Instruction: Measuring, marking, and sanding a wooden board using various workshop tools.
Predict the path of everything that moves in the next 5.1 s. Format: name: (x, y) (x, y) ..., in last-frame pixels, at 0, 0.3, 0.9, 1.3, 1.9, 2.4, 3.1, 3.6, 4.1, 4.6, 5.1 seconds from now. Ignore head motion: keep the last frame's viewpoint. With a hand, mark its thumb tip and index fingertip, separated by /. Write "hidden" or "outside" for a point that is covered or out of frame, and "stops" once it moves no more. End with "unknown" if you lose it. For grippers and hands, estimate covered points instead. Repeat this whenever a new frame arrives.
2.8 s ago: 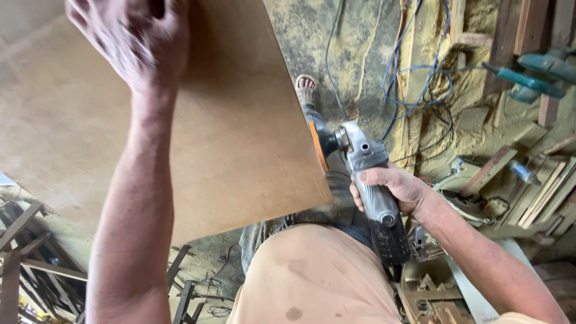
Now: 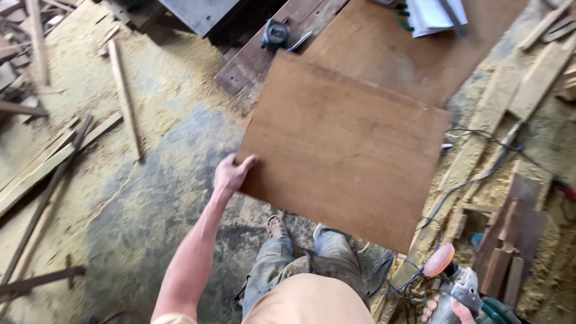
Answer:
small brown plywood board: (344, 151) (311, 173) (342, 147) (349, 124) (359, 117) (357, 112) stops
angle grinder with orange sanding disc: (453, 302) (484, 296) (555, 272) outside outside (380, 284) (375, 277) (385, 271) (385, 282) (381, 271) (416, 242)
left hand: (256, 159)/(246, 160) (252, 227)/(236, 232) (415, 237)/(420, 243) (469, 163)/(480, 168) (373, 234)/(393, 230) (397, 149)/(399, 118) (397, 148)/(400, 120) (396, 148)/(399, 121) (398, 152)/(402, 123) stops
right hand: (457, 301)/(439, 299) (488, 296)/(469, 292) (562, 264)/(540, 261) (561, 315)/(536, 309) outside (386, 273)/(373, 270) (379, 264)/(367, 261) (389, 258)/(376, 255) (389, 270)/(377, 265) (384, 258)/(374, 258) (415, 228)/(407, 231)

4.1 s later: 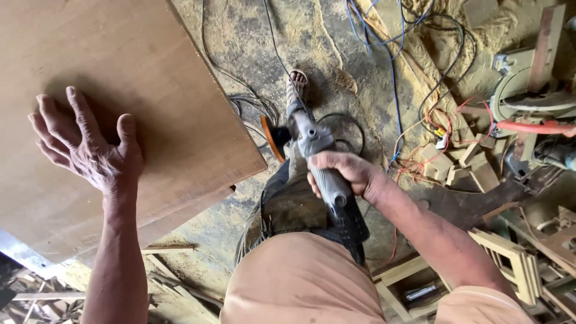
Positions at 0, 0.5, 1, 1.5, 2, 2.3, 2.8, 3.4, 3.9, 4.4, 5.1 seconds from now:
angle grinder with orange sanding disc: (328, 176) (315, 172) (289, 117) (251, 36) outside outside (243, 19) (309, 150) (325, 184) (315, 169) (288, 115)
right hand: (315, 167)/(309, 169) (300, 164)/(299, 169) (269, 108)/(271, 122) (228, 25)/(231, 43) outside outside (222, 4)/(220, 26) (294, 137)/(289, 143) (310, 175)/(307, 180) (301, 160)/(298, 165) (271, 100)/(270, 111)

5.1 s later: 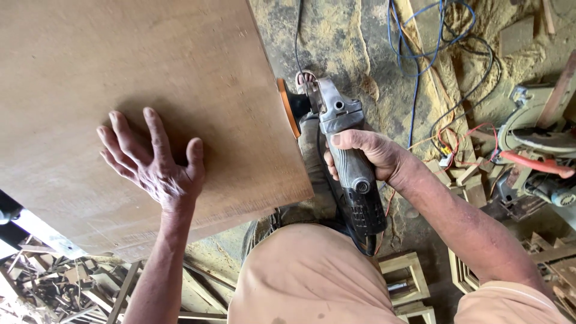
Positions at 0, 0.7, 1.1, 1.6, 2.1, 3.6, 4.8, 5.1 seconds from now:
angle grinder with orange sanding disc: (351, 160) (326, 57) (317, 9) (322, 25) (351, 146) (360, 159) outside outside
left hand: (197, 139)/(149, 111) (200, 143)/(154, 115) (200, 142)/(154, 112) (200, 139)/(154, 113) (197, 135)/(150, 109) (203, 144)/(147, 121) (484, 61)/(412, 11) (397, 109)/(340, 37)
right hand: (338, 144)/(331, 149) (302, 40)/(299, 55) outside/(287, 9) (308, 2)/(297, 20) (341, 132)/(328, 133) (351, 146)/(335, 143) outside outside

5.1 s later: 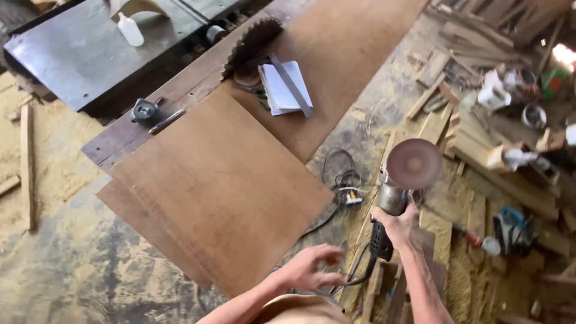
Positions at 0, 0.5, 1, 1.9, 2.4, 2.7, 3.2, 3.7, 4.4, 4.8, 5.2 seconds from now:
small brown plywood board: (223, 191) (223, 191) (232, 189) (206, 249) (191, 206) (197, 209) (216, 209) (209, 231) (221, 216) (246, 242) (234, 222)
angle grinder with orange sanding disc: (392, 200) (366, 94) (328, 64) (335, 61) (333, 71) stops
left hand: (342, 281)/(343, 252) (287, 279)/(288, 279) (286, 241)/(286, 239) outside (125, 283)/(108, 288) (168, 321)/(162, 319) outside (288, 308)/(293, 313) (202, 288)/(184, 308) outside (300, 268)/(311, 266)
right hand: (373, 208)/(388, 197) (355, 105)/(362, 99) (320, 72)/(331, 66) (339, 73)/(354, 69) (278, 158)/(277, 150) (277, 160)/(277, 151) (292, 146)/(293, 146) (248, 151)/(244, 137) (319, 227)/(313, 206) (323, 189)/(327, 178) (290, 170)/(293, 169)

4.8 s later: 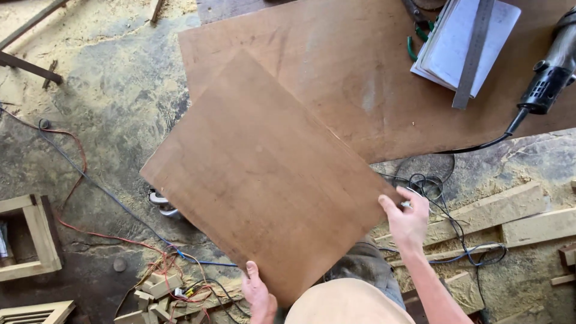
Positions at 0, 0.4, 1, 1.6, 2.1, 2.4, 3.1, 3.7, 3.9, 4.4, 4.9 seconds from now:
small brown plywood board: (270, 180) (273, 156) (265, 127) (273, 122) stops
blue and black tape measure: outside outside outside outside outside outside (215, 211) (198, 250) (205, 283) (186, 291) (194, 289)
white and blue pen: outside outside outside outside outside outside (215, 178) (162, 73) (180, 48) (173, 195) (187, 211)
left hand: (248, 265)/(254, 260) (298, 238)/(309, 243) (193, 200)/(173, 190) (194, 178)/(179, 166) outside outside (238, 212)/(216, 201) (225, 245)/(211, 232) (232, 277)/(222, 263) (224, 276)/(219, 263) (220, 273)/(218, 261)
right hand: (382, 199)/(398, 191) (366, 151)/(370, 153) (370, 178)/(388, 160) (404, 171)/(427, 157) (345, 129)/(344, 119) (325, 14)/(320, 14) (229, 195)/(231, 187) (179, 93)/(180, 95) (194, 58)/(196, 59) (178, 211)/(176, 213) (195, 227)/(193, 226)

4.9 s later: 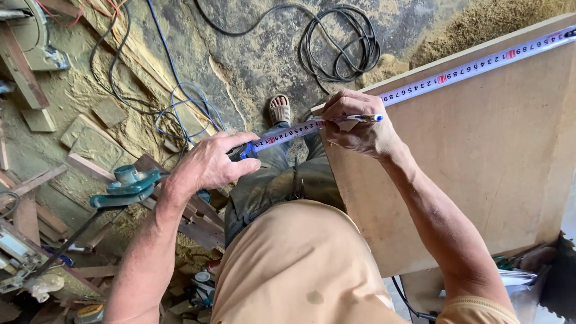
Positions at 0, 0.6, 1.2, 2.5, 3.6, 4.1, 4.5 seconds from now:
blue and black tape measure: (241, 152) (242, 150) (242, 150) (348, 276) (353, 300) (347, 299) (344, 298)
white and blue pen: (353, 118) (354, 119) (353, 119) (439, 209) (404, 283) (398, 280) (395, 278)
left hand: (262, 163)/(258, 135) (258, 163)/(256, 134) (258, 164)/(257, 136) (321, 252)/(330, 237) (333, 280)/(338, 264) stops
right hand: (322, 123)/(323, 121) (321, 124)/(327, 123) (323, 123)/(326, 122) (428, 196)/(431, 195) (382, 276)/(381, 274) (375, 276)/(380, 275) (373, 275)/(377, 271)

